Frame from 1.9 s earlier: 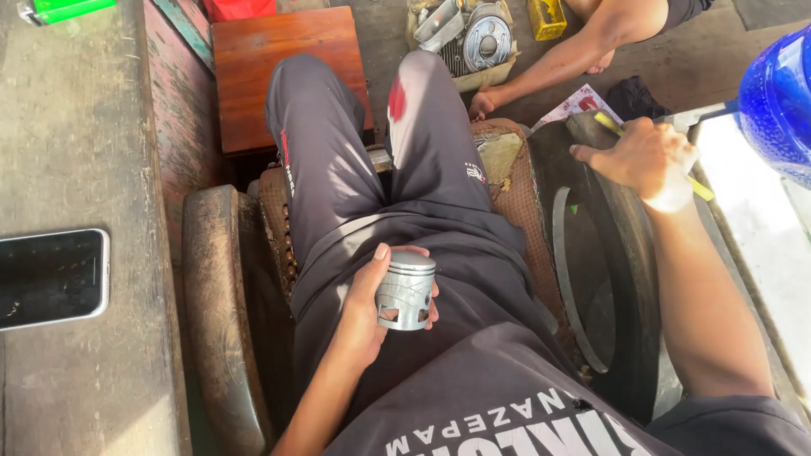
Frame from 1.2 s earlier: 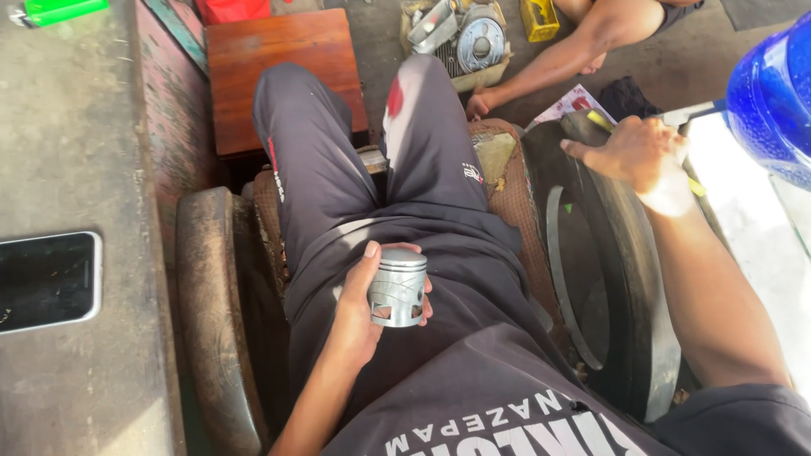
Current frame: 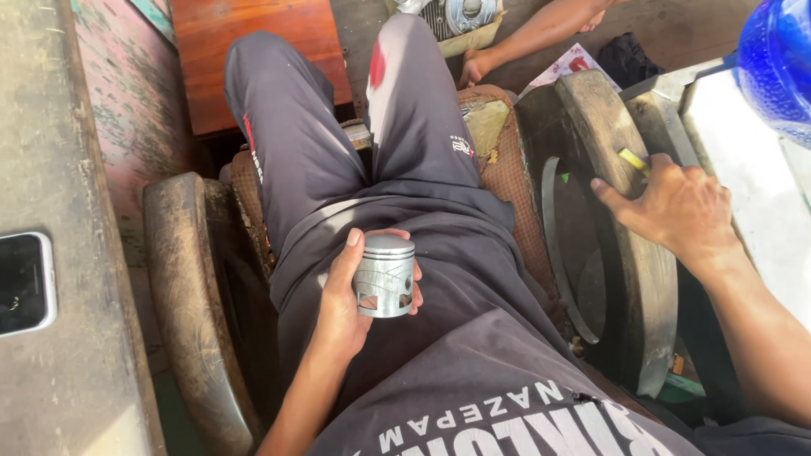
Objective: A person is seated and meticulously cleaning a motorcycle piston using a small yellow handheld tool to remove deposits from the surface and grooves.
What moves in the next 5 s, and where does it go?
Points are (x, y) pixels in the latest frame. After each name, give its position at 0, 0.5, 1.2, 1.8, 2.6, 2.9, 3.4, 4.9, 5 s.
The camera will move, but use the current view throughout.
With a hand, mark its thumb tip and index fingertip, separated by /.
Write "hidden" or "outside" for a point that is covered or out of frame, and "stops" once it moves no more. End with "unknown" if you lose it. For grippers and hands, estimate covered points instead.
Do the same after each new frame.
thin yellow cleaning tool: (636, 162) (637, 161) (665, 163) (671, 165) (672, 163) (666, 164) (667, 166) (474, 246) (473, 254)
left hand: (360, 233)/(409, 241) (358, 233)/(409, 243) (356, 233)/(407, 243) (356, 234)/(406, 243) (356, 233)/(408, 242) (355, 233)/(407, 242) (359, 235)/(410, 246) (373, 237)/(410, 240) (377, 237)/(412, 240)
right hand: (596, 185)/(656, 182) (594, 178)/(656, 180) (579, 153)/(634, 130) (584, 156)/(629, 126) (590, 152)/(643, 126) (581, 155)/(627, 130) (582, 153)/(625, 126) (430, 262)/(437, 257) (428, 266)/(437, 267)

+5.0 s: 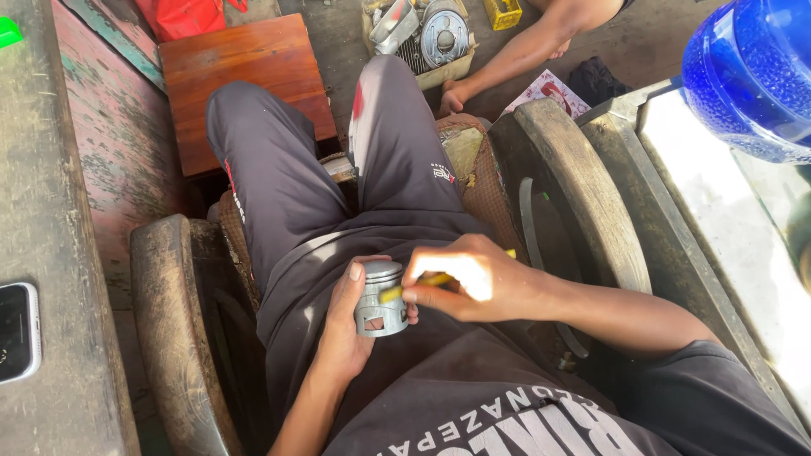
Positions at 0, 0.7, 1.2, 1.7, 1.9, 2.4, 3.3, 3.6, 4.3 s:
silver motorcycle piston: (381, 299) (379, 304) (368, 301) (346, 298) (339, 294) (352, 300) (360, 290) (370, 289) (375, 294)
thin yellow cleaning tool: (446, 276) (442, 269) (611, 196) (625, 169) (600, 179) (598, 179) (471, 219) (425, 268) (438, 236)
left hand: (358, 265)/(393, 266) (360, 270)/(393, 264) (348, 271)/(380, 270) (319, 270)/(357, 263) (309, 267)/(349, 259) (324, 270)/(362, 263) (337, 260)/(370, 254) (351, 260)/(380, 246) (355, 262)/(387, 256)
right hand: (404, 290)/(413, 290) (403, 312)/(401, 276) (571, 230)/(615, 170) (593, 199)/(639, 152) (573, 208)/(615, 154) (570, 206)/(617, 152) (468, 216)/(461, 195) (393, 301)/(391, 294) (400, 257)/(397, 243)

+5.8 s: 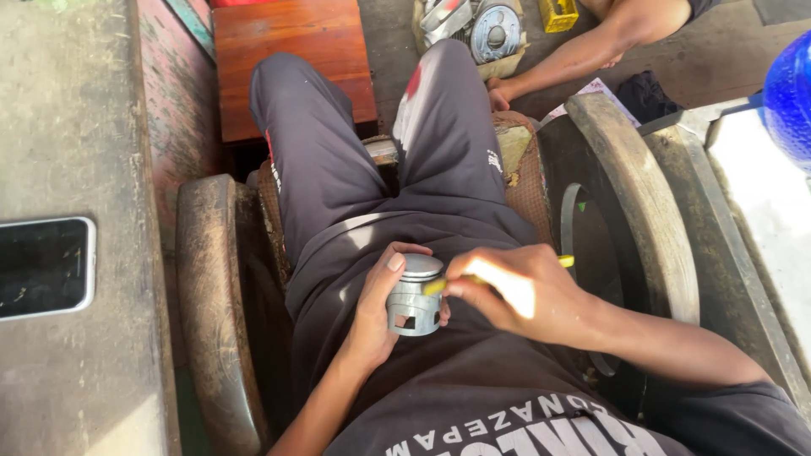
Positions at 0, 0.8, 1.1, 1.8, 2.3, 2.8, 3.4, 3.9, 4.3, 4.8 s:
thin yellow cleaning tool: (494, 275) (502, 275) (497, 283) (496, 290) (489, 295) (484, 310) (506, 270) (61, 175) (23, 204) (33, 201)
left hand: (397, 263)/(432, 257) (412, 260)/(427, 254) (420, 268)/(438, 251) (413, 260)/(432, 248) (418, 265)/(434, 250) (419, 267)/(436, 262) (410, 255)/(433, 257) (408, 262)/(431, 244) (409, 268)/(431, 259) (398, 266)/(422, 266)
right hand: (451, 284)/(448, 282) (457, 287)/(461, 277) (452, 290)/(451, 288) (451, 302)/(450, 298) (447, 305)/(446, 302) (443, 329)/(444, 315) (472, 309)/(476, 259) (92, 301)/(51, 190) (29, 308)/(8, 264) outside

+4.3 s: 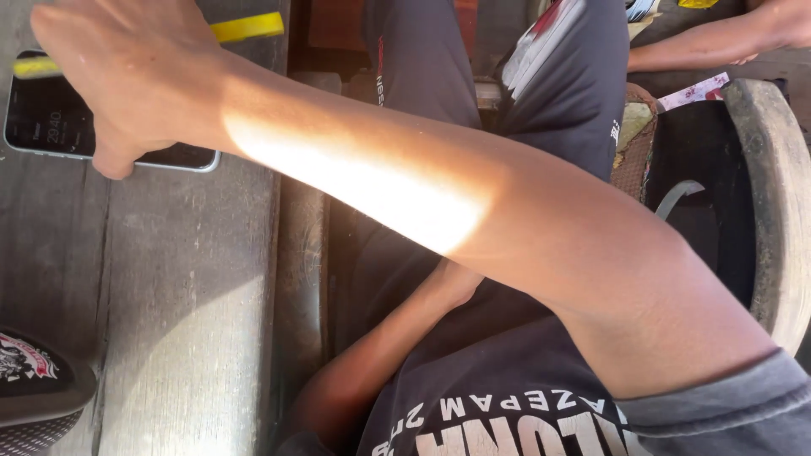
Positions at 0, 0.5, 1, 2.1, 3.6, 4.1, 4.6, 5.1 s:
silver motorcycle piston: (509, 250) (504, 257) (499, 264) (511, 253) stops
thin yellow cleaning tool: (148, 46) (156, 46) (625, 246) (635, 267) (615, 280) (609, 290) (612, 283) (625, 269)
left hand: (519, 216)/(536, 213) (506, 211)/(525, 219) (505, 205)/(534, 218) (514, 214)/(538, 220) stops
right hand: (136, 157)/(129, 105) (106, 170)/(89, 55) (556, 248)/(543, 226) (576, 260)/(589, 276) (559, 280)/(566, 290) (560, 286)/(568, 301) (558, 283)/(564, 291) (570, 263)/(577, 274)

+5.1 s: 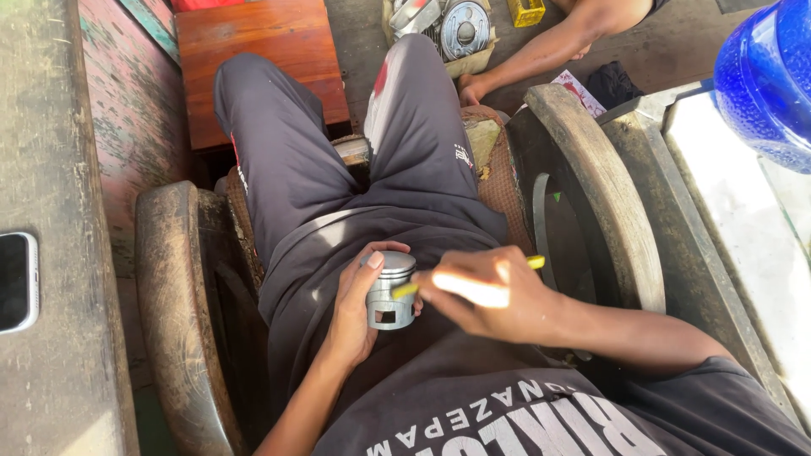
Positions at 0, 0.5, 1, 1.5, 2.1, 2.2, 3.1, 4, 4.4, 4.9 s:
thin yellow cleaning tool: (468, 277) (473, 272) (466, 287) (465, 288) (470, 275) (460, 299) (462, 289) (465, 285) (461, 294) (458, 301)
right hand: (422, 288)/(432, 295) (428, 278)/(433, 288) (420, 302)/(430, 309) (422, 301)/(430, 309) (427, 283)/(429, 290) (418, 312)/(426, 320) (419, 302)/(427, 310) (421, 297)/(426, 305) (417, 309)/(421, 315) (417, 311)/(423, 321)

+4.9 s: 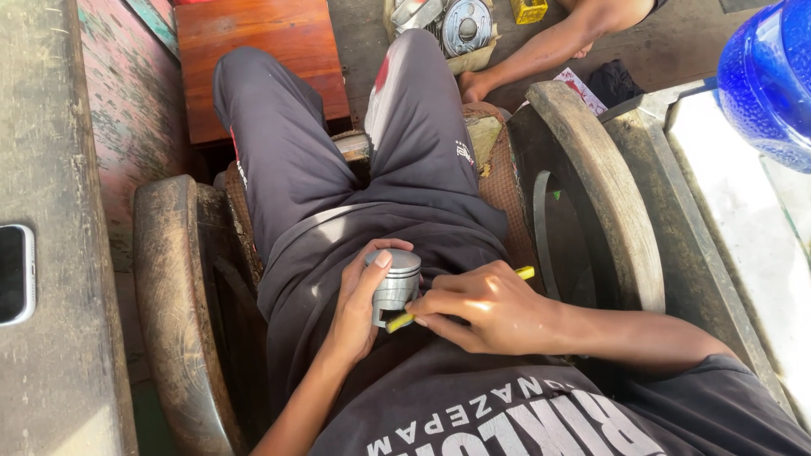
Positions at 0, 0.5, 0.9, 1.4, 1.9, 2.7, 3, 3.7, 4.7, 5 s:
thin yellow cleaning tool: (460, 299) (465, 292) (467, 290) (462, 299) (459, 301) (461, 300) (461, 302) (476, 271) (463, 297) (464, 292)
right hand: (419, 309)/(425, 318) (421, 307)/(428, 313) (421, 302)/(428, 311) (419, 315)/(423, 320) (419, 314)/(422, 323) (417, 316)/(412, 323) (418, 316)/(415, 322) (433, 278)/(427, 280) (419, 311)/(426, 317) (420, 303)/(425, 311)

